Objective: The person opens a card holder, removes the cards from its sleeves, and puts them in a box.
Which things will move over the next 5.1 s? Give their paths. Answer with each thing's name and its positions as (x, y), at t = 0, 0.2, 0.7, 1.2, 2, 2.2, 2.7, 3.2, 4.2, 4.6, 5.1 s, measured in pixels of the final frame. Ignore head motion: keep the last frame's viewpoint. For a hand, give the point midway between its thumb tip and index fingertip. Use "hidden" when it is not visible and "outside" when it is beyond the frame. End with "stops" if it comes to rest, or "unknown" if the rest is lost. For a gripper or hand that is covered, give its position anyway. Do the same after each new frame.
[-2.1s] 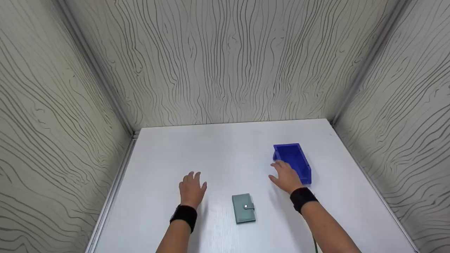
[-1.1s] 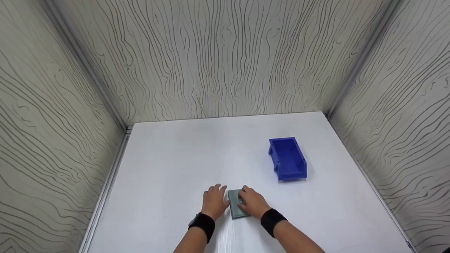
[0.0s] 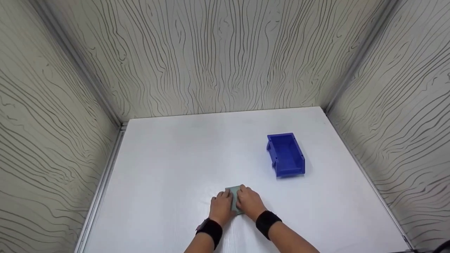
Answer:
green card holder: (236, 200) (235, 200) (238, 200) (238, 200) (230, 201) stops
black card: hidden hidden hidden hidden (235, 199) (235, 199) (235, 199) (234, 199) (230, 201) (222, 196) (230, 191)
left hand: (239, 208) (239, 208) (238, 209) (238, 209) (227, 194) (220, 197) (230, 208) (235, 211) (230, 207) (224, 205) (231, 199)
right hand: (244, 202) (244, 203) (254, 200) (254, 204) (234, 205) (235, 207) (240, 206) (241, 206) (239, 210) (241, 209) (237, 204)

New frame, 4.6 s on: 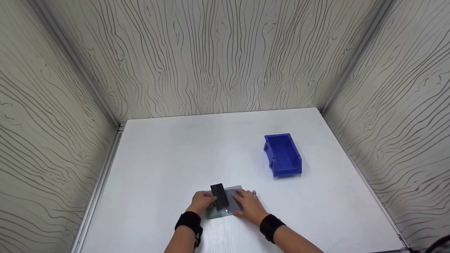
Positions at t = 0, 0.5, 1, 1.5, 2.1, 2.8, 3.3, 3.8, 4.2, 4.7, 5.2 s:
black card: (219, 196) (227, 191) (241, 181) (280, 155) (280, 164) (279, 158) stops
left hand: (221, 205) (228, 199) (234, 196) (235, 207) (236, 209) (236, 209) (235, 209) (235, 211) (235, 210) (235, 210) (236, 206)
right hand: (238, 208) (234, 204) (247, 189) (284, 165) (287, 167) (286, 165) (282, 163) (250, 191) (246, 203) (244, 210) (241, 209)

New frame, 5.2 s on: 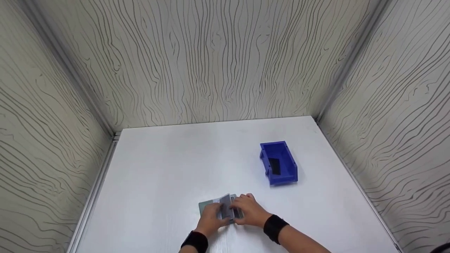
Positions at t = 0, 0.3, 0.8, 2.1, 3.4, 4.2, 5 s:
black VIP card: hidden hidden (215, 212) (215, 212) (217, 213) (216, 211) (229, 199)
left hand: (231, 217) (225, 208) (218, 208) (212, 211) (212, 212) (211, 211) (225, 206)
right hand: (237, 220) (233, 220) (227, 222) (228, 215) (227, 209) (227, 210) (240, 200)

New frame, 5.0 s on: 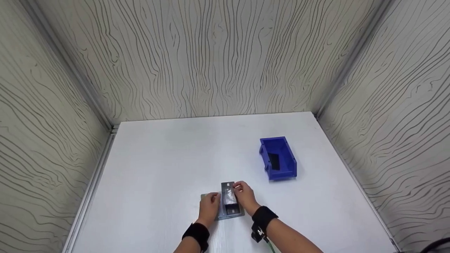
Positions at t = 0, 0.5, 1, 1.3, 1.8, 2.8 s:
black VIP card: (229, 193) (228, 191) (244, 178) (274, 159) (275, 165) (275, 161)
right hand: (239, 194) (236, 201) (254, 186) (278, 168) (283, 168) (283, 171)

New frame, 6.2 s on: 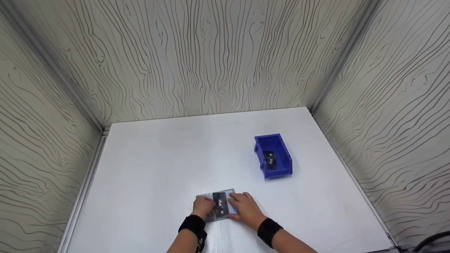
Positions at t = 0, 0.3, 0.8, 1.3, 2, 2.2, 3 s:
black VIP card: (220, 204) (214, 202) (222, 194) (236, 185) (272, 161) (271, 160) hidden
left hand: (218, 209) (214, 209) (224, 203) (217, 199) (210, 205) (210, 205) unknown
right hand: (233, 213) (233, 213) (229, 209) (241, 196) (279, 162) (280, 161) unknown

